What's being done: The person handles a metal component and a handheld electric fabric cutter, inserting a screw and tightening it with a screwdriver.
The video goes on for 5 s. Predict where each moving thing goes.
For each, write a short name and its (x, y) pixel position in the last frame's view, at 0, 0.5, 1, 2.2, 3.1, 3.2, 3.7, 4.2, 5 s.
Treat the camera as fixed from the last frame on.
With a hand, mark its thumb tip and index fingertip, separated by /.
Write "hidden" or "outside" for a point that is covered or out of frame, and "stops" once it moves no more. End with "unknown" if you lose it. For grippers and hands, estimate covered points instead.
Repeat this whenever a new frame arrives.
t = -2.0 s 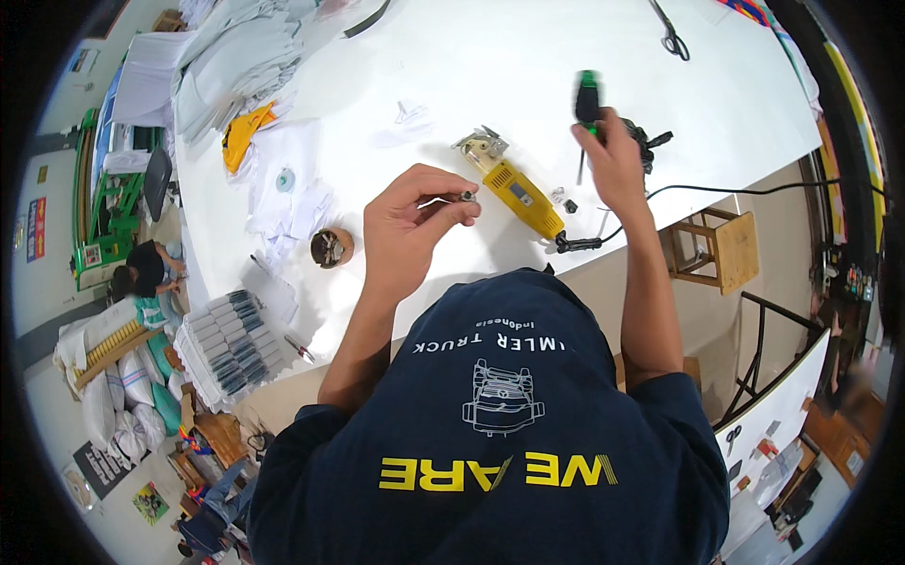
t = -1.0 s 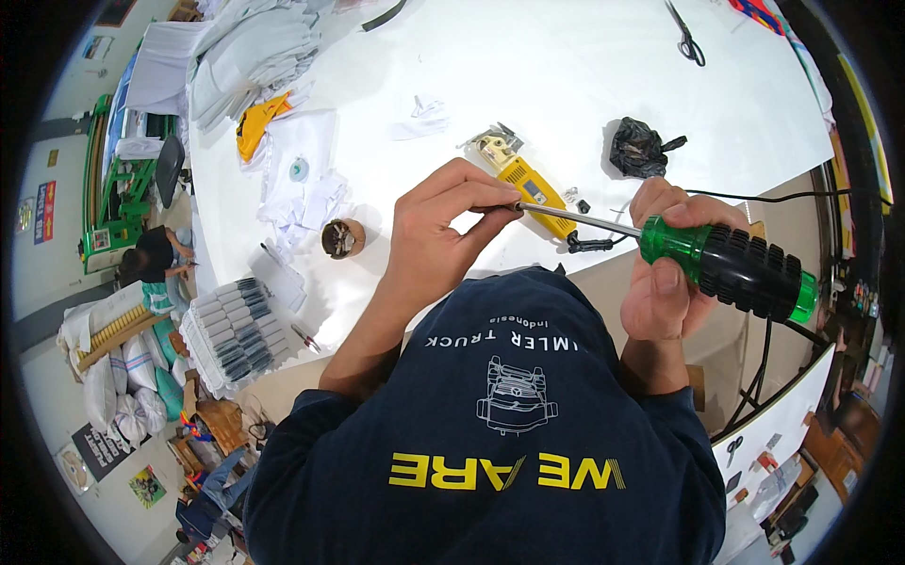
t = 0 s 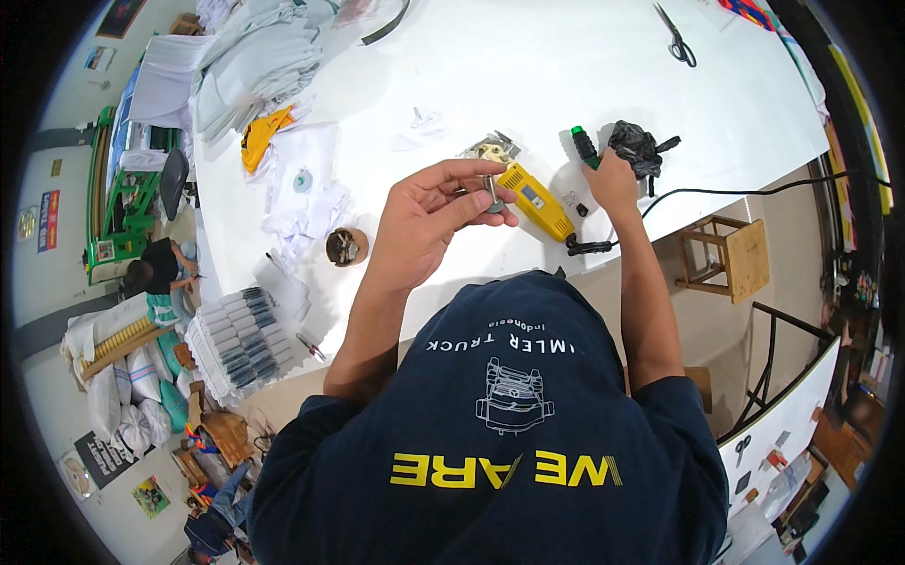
small cylindrical metal component: (493, 195) (511, 207) (526, 200) (524, 205) (523, 208) (517, 192) (417, 162) (392, 172) (407, 155)
left hand: (486, 199)/(498, 175) (516, 223)/(511, 187) (515, 223)/(511, 187) (514, 226)/(510, 196) (515, 226)/(509, 192) (511, 214)/(506, 179) (416, 171)/(421, 151) (391, 176)/(396, 159) (407, 164)/(409, 142)
right hand: (585, 165)/(603, 160) (530, 209)/(528, 194) (543, 200)/(537, 181) (542, 206)/(535, 187) (536, 209)/(533, 191) (532, 198)/(533, 185) (554, 149)/(548, 149) (459, 113)/(457, 109) (457, 126)/(453, 127)

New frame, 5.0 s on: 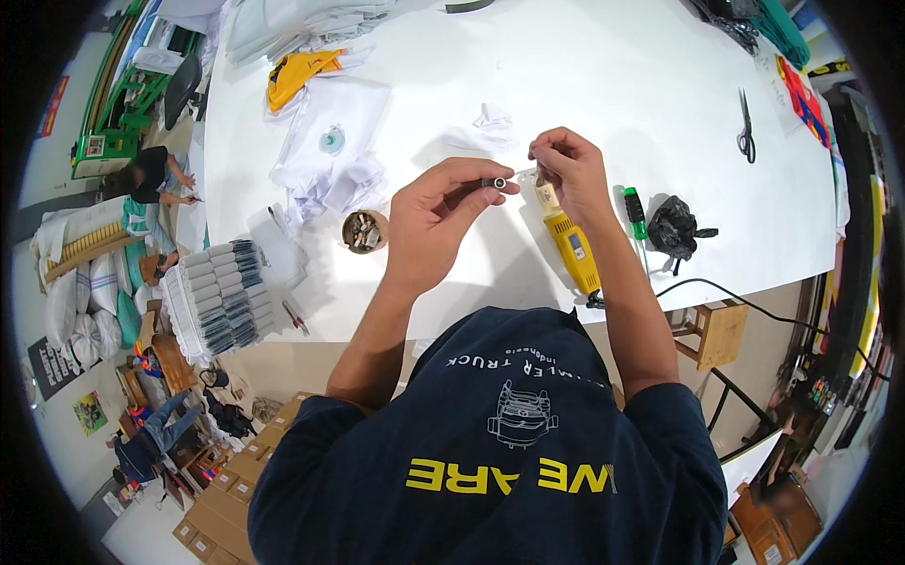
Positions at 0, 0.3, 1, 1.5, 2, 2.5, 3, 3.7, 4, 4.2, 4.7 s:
small cylindrical metal component: (496, 184) (533, 209) (579, 255) (595, 276) (588, 268) (543, 233) (556, 244) (592, 259) (577, 258) (580, 261) (585, 258)
small black plastic piece: (614, 270) (614, 270) (614, 270) (614, 270) (614, 270) (614, 270) (614, 270) (614, 270) (614, 270) (614, 270) (622, 248)
left hand: (492, 193)/(505, 171) (522, 221)/(538, 196) (572, 267)/(589, 240) (570, 272)/(600, 272) (565, 259)/(594, 254) (541, 245)/(551, 225) (557, 254)/(563, 240) (578, 271)/(585, 249) (571, 267)/(578, 250) (574, 270)/(580, 253) (578, 271)/(584, 251)
right hand: (536, 151)/(530, 150) (564, 228)/(567, 210) (590, 269)/(601, 252) (592, 289)/(596, 273) (596, 269)/(595, 258) (578, 301)/(570, 298) (607, 255)/(610, 249) (615, 270)/(616, 253) (657, 263)/(658, 254) (623, 266)/(625, 265) (630, 253)/(625, 248)

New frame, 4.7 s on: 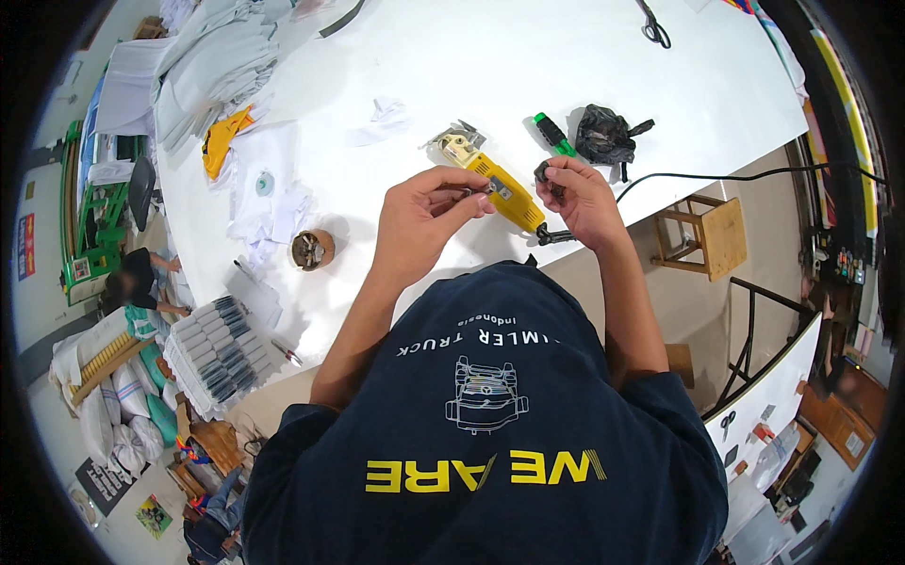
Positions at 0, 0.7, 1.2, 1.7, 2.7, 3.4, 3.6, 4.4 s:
small black plastic piece: (542, 171) (509, 184) (497, 186) (491, 186) (483, 200) (494, 182) (498, 176) (487, 193)
right hand: (551, 171)/(544, 169) (525, 181)/(520, 171) (513, 195)/(508, 175) (501, 199)/(500, 182) (492, 209)/(491, 192) (500, 198)/(506, 182) (506, 190)/(513, 176) (498, 189)/(496, 192)

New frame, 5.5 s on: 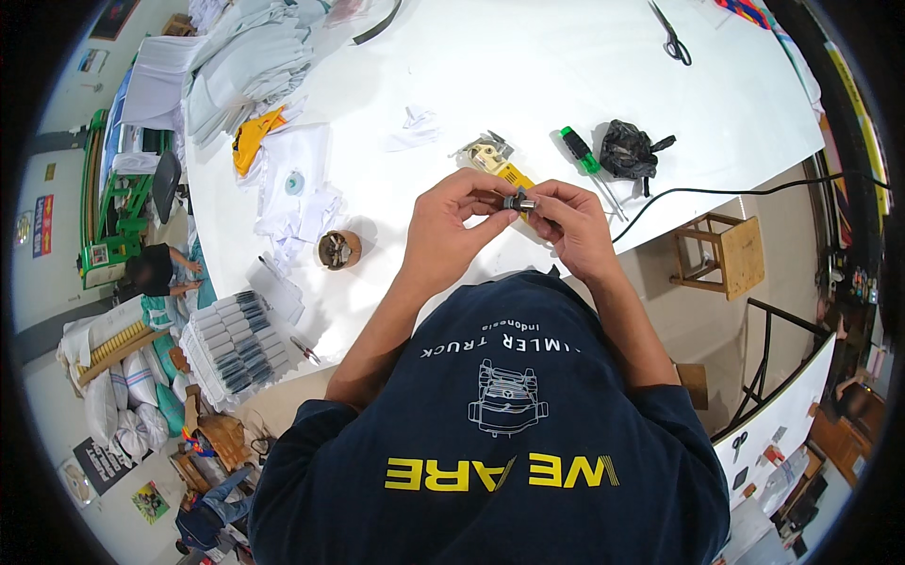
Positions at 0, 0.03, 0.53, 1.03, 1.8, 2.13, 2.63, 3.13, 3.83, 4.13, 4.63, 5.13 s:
small cylindrical metal component: (518, 203) (517, 204) (520, 201) (508, 184) (456, 144) (453, 150) (461, 162) (463, 163) (462, 162) (462, 163) (464, 160) (472, 180)
small black plastic piece: (520, 199) (520, 199) (522, 197) (514, 183) (463, 144) (462, 150) (468, 161) (469, 161) (468, 160) (469, 160) (470, 160) (478, 181)
left hand: (511, 217)/(510, 188) (511, 217)/(510, 188) (514, 218)/(513, 189) (504, 195)/(505, 176) (459, 148)/(462, 139) (459, 152)/(459, 143) (466, 167)/(460, 158) (468, 169)/(464, 160) (468, 166)/(468, 156) (467, 168)/(471, 155) (465, 162)/(473, 154) (478, 188)/(479, 164)
right hand: (535, 196)/(525, 198) (535, 196)/(525, 198) (534, 195)/(525, 200) (543, 186)/(531, 190) (514, 203)/(535, 186) (515, 211)/(530, 187) (517, 213)/(531, 186) (514, 213)/(532, 188) (514, 213)/(531, 187) (513, 213)/(532, 188) (514, 213)/(532, 188) (487, 176)/(492, 178)

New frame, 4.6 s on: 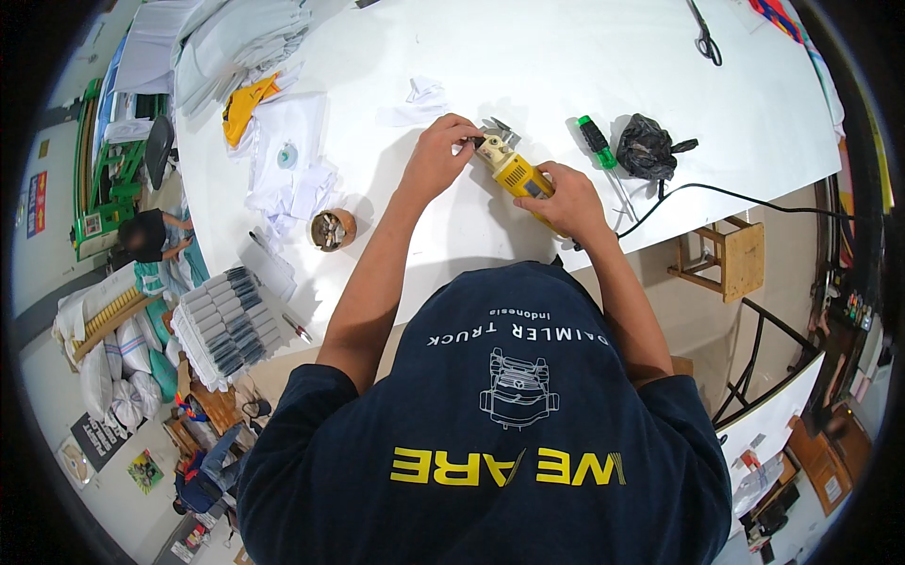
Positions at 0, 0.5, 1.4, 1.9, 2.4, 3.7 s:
small cylindrical metal component: (471, 141) (479, 166) (489, 177) (476, 146) stops
small black plastic piece: (478, 141) (485, 167) hidden hidden hidden hidden
left hand: (473, 144)/(481, 135) (484, 176)/(487, 149) (489, 183)/(488, 169) (469, 150)/(475, 145) (477, 143)/(478, 141) (478, 146)/(475, 140)
right hand: (520, 203)/(541, 176) (496, 163)/(500, 164) (511, 154)/(510, 158) (494, 133)/(493, 129) stops

